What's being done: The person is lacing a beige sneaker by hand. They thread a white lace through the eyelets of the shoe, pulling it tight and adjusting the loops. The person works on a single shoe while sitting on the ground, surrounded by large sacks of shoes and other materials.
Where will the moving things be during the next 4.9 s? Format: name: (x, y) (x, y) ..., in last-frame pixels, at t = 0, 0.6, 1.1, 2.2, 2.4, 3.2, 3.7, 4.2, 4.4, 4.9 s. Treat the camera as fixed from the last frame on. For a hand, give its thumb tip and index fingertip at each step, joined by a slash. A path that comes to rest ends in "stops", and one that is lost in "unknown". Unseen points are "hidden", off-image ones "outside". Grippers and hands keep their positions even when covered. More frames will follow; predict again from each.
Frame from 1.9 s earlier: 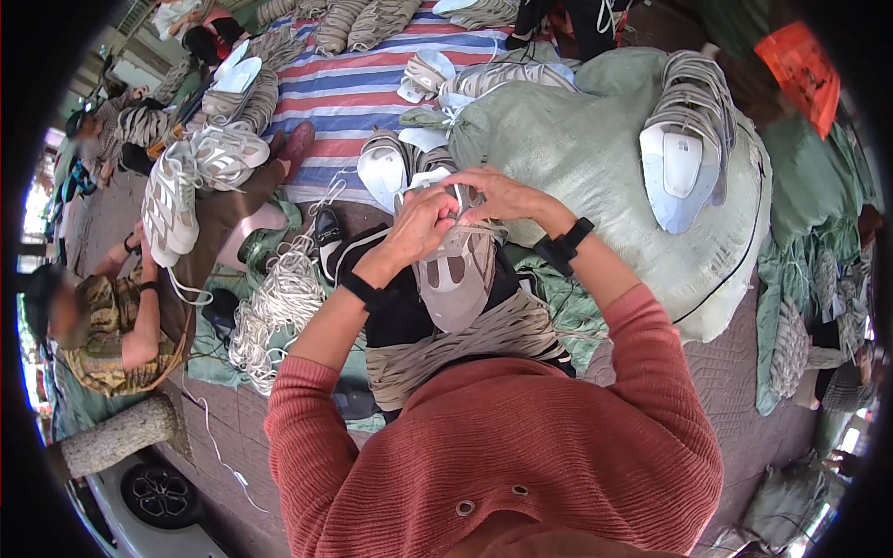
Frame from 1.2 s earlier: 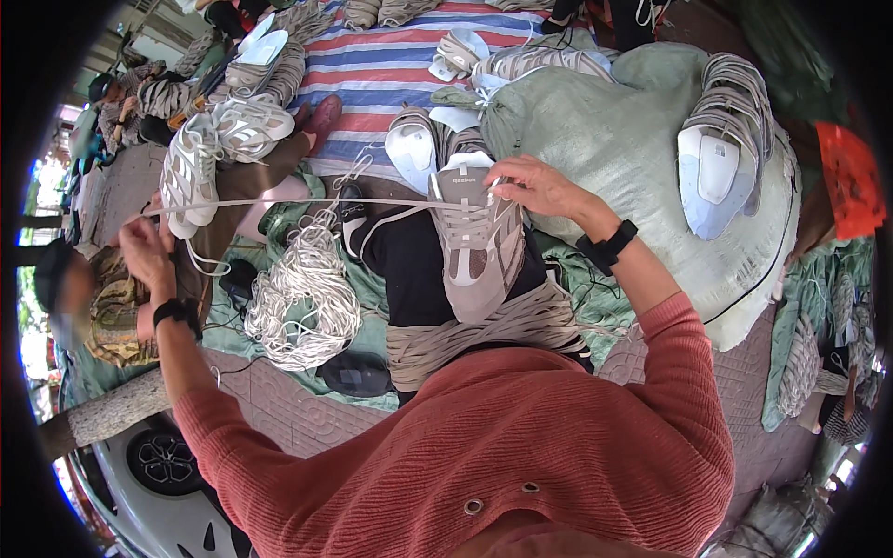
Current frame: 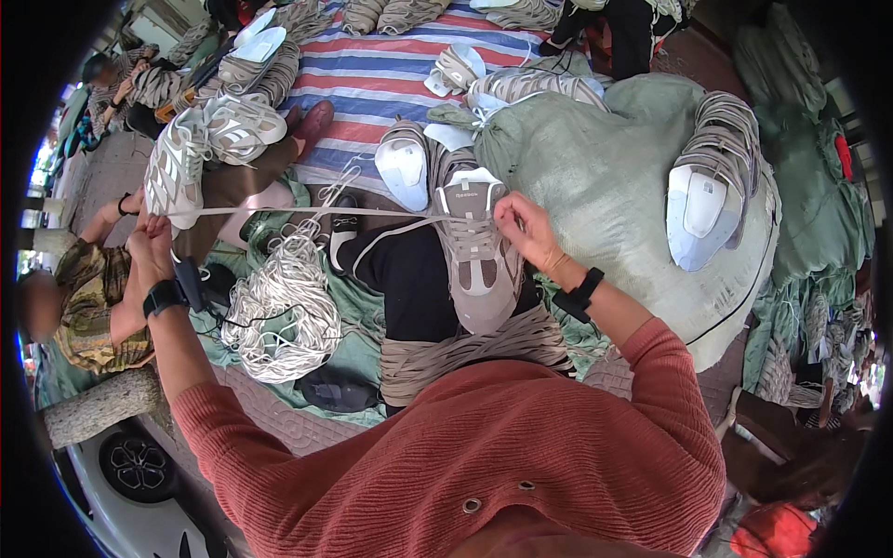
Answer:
flat beige shoelace: (459, 226) (473, 244) (487, 233) (479, 238) stops
left hand: (142, 214)/(144, 210) (407, 167)/(403, 154) (238, 238)/(245, 221) (346, 243)/(345, 226) (449, 235)/(453, 228) (457, 226)/(456, 218) (453, 225)/(451, 219) (440, 226)/(433, 222) (444, 217)/(439, 215) (470, 184)/(467, 180)
right hand: (500, 219)/(502, 214) (719, 106)/(680, 106) (728, 218)/(716, 212) (497, 230)/(491, 227) (531, 205)/(521, 215) (526, 207)/(511, 223) (518, 209)/(505, 225) stops

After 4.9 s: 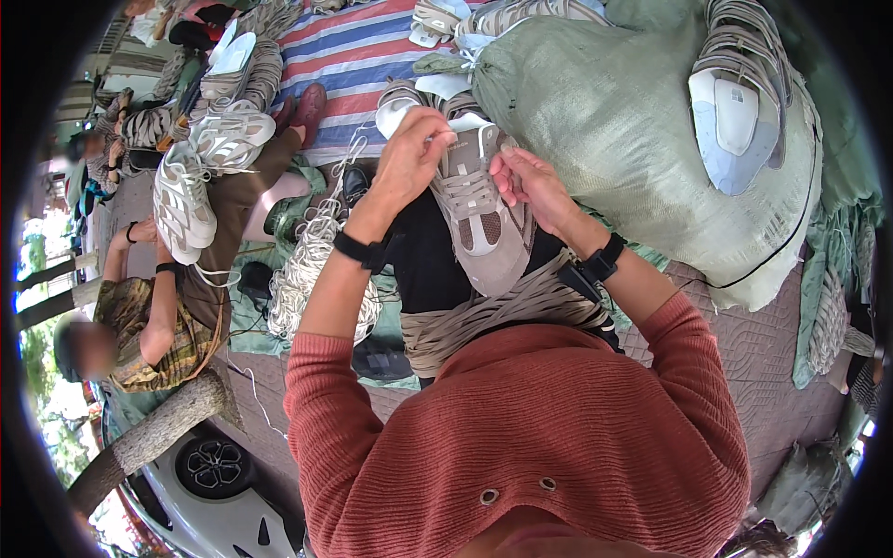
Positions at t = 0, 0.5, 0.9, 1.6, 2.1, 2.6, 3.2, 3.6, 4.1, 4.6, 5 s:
flat beige shoelace: (470, 190) (475, 185) (475, 181) (458, 204) (472, 186) (466, 193) (466, 193) (472, 187) (477, 184) stops
left hand: (447, 135)/(442, 131) (467, 243)/(468, 221) (416, 164)/(411, 138) (165, 347)/(173, 352) (208, 365)/(210, 351) (234, 358)/(232, 346) (266, 340)/(264, 331) (398, 197)/(399, 192) (448, 170)/(442, 165) stops
right hand: (509, 149)/(494, 170) (539, 128)/(525, 144) (723, 62)/(705, 65) (593, 64)/(568, 88) (387, 544)/(405, 505) (370, 494)/(376, 475) (445, 411)/(439, 404) (656, 135)/(643, 144) (510, 138)/(511, 132) (485, 148)/(486, 138) (488, 146)/(491, 141)

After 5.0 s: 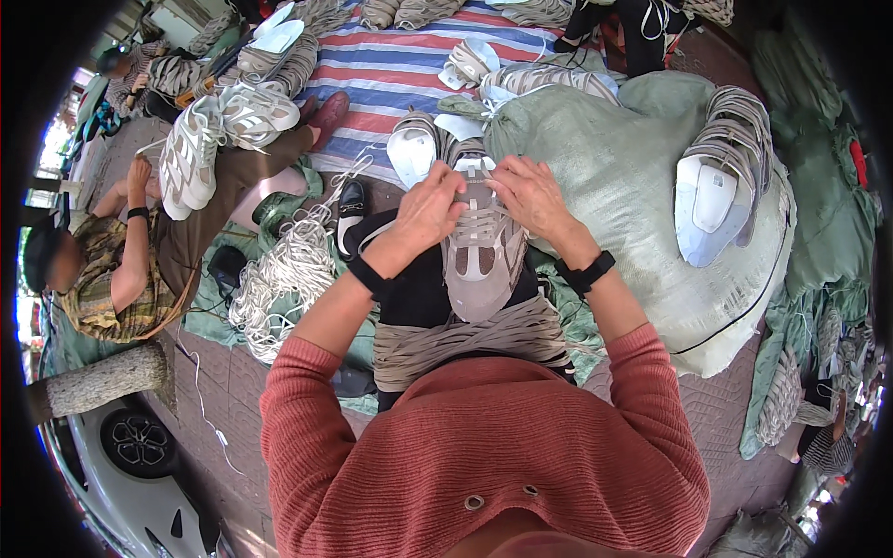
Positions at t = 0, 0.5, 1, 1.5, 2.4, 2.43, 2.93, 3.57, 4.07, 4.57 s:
left hand: (458, 202)/(455, 198) (459, 200)/(460, 200) (447, 201)/(452, 179) (458, 201)/(461, 196) (448, 199)/(455, 189) (449, 200)/(456, 190) (449, 204)/(450, 197) (444, 206)/(442, 201) (458, 206)/(461, 194) (455, 211)/(453, 211)
right hand: (494, 187)/(498, 184) (484, 205)/(486, 199) (497, 178)/(496, 188) (480, 204)/(486, 201) (505, 183)/(499, 174) (498, 190)/(494, 180) (508, 180)/(506, 187) (483, 204)/(484, 194) (485, 203)/(486, 196) (486, 207)/(482, 202)

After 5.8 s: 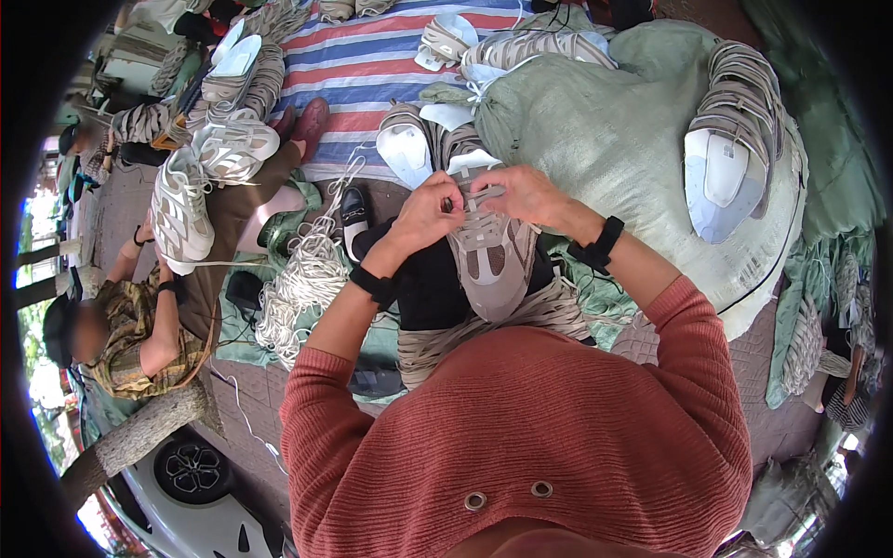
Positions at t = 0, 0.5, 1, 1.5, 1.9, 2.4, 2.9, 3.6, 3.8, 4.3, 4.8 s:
left hand: (459, 214)/(456, 209) (464, 217)/(460, 217) (460, 212)/(457, 201) (459, 211)/(460, 202) (458, 209)/(456, 202) (458, 201)/(459, 193) (487, 210)/(478, 200) (506, 300)/(500, 294) (504, 299)/(498, 292) (503, 296)/(498, 289) (449, 206)/(453, 190)
right hand: (486, 209)/(480, 194) (483, 207)/(494, 208) (492, 186)/(496, 194) (496, 206)/(493, 200) (483, 204)/(486, 194) (483, 194)/(492, 187) (486, 199)/(494, 207) (496, 201)/(496, 196) (494, 201)/(494, 197) (495, 201)/(497, 201) (489, 196)/(490, 196)

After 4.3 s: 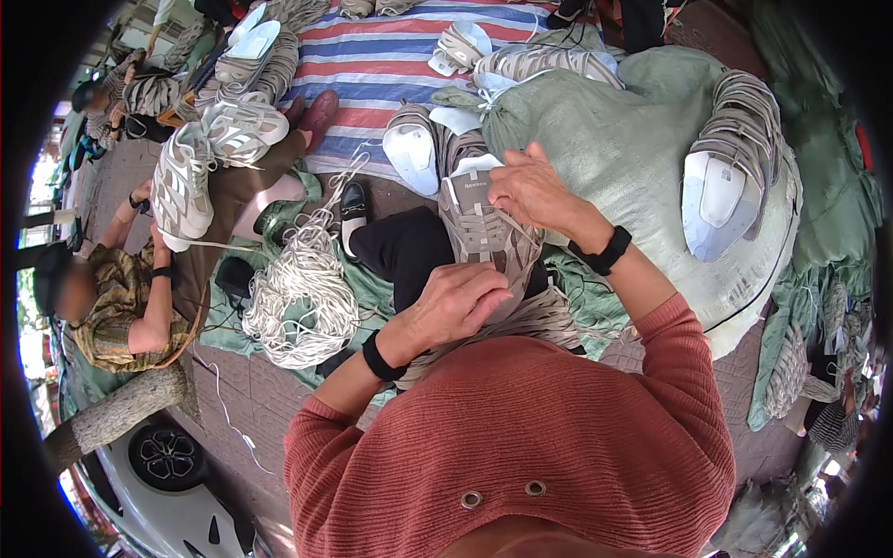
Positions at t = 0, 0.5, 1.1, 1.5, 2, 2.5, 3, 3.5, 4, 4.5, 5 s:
beige sneaker upper: (490, 237) (494, 239) (491, 235) (490, 228) (493, 238) (494, 238) (489, 243) (490, 248) (462, 236) (457, 231) (453, 231)
left hand: (504, 295)/(500, 287) (457, 204)/(463, 188) (406, 211)/(409, 200) (260, 354)/(257, 357) (277, 307)/(285, 302) (340, 243)/(337, 231) (474, 230)/(482, 219) (473, 210)/(480, 201) (466, 204)/(465, 197) (477, 197)/(474, 184) (466, 196)/(459, 189)
right hand: (500, 204)/(502, 204) (494, 199)/(495, 199) (491, 220)/(484, 212) (457, 316)/(452, 314) (607, 342)/(592, 347) (626, 358)/(608, 357) (507, 204)/(495, 200) (516, 214)/(508, 207) (485, 197)/(483, 182) (479, 210)/(479, 199) (477, 217)/(475, 206)

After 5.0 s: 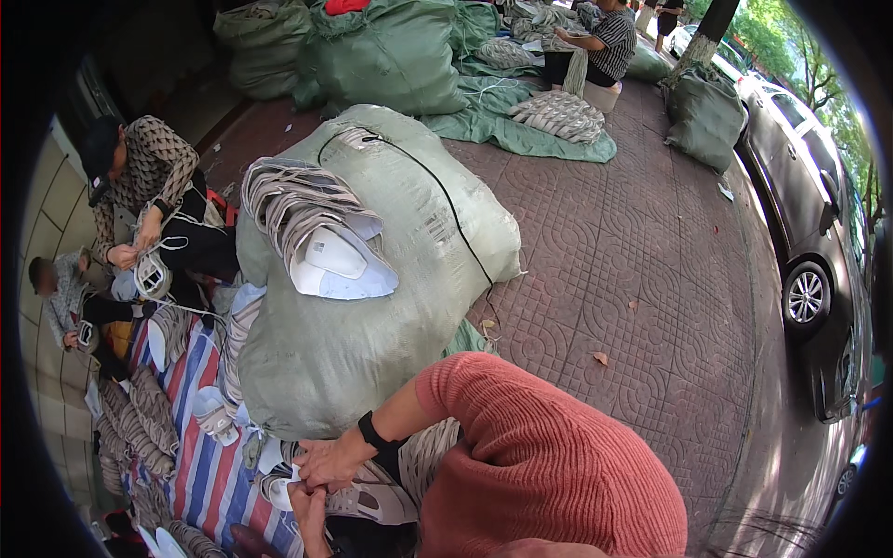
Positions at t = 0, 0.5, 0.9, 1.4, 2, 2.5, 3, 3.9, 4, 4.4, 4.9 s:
beige sneaker upper: (357, 494) (357, 496) (377, 480) (378, 479) (379, 476) (382, 473) (381, 471) (371, 465) (371, 464) (374, 451) (370, 451)
left hand: (321, 487)/(316, 489) (321, 491)/(316, 492) (324, 484)/(319, 485) (321, 486)/(318, 482) (324, 499)/(320, 494) (336, 508)/(327, 498) (322, 510)/(322, 515) outside outside outside (332, 515)/(329, 516)
right hand: (336, 488)/(328, 486) (329, 487)/(322, 485) (336, 460)/(321, 470) (332, 474)/(325, 473) (327, 474)/(325, 473) (334, 474)/(333, 473) (330, 478)/(324, 477) (305, 382)/(307, 388) (326, 317)/(320, 322) (421, 228)/(410, 234) (295, 420)/(292, 424)

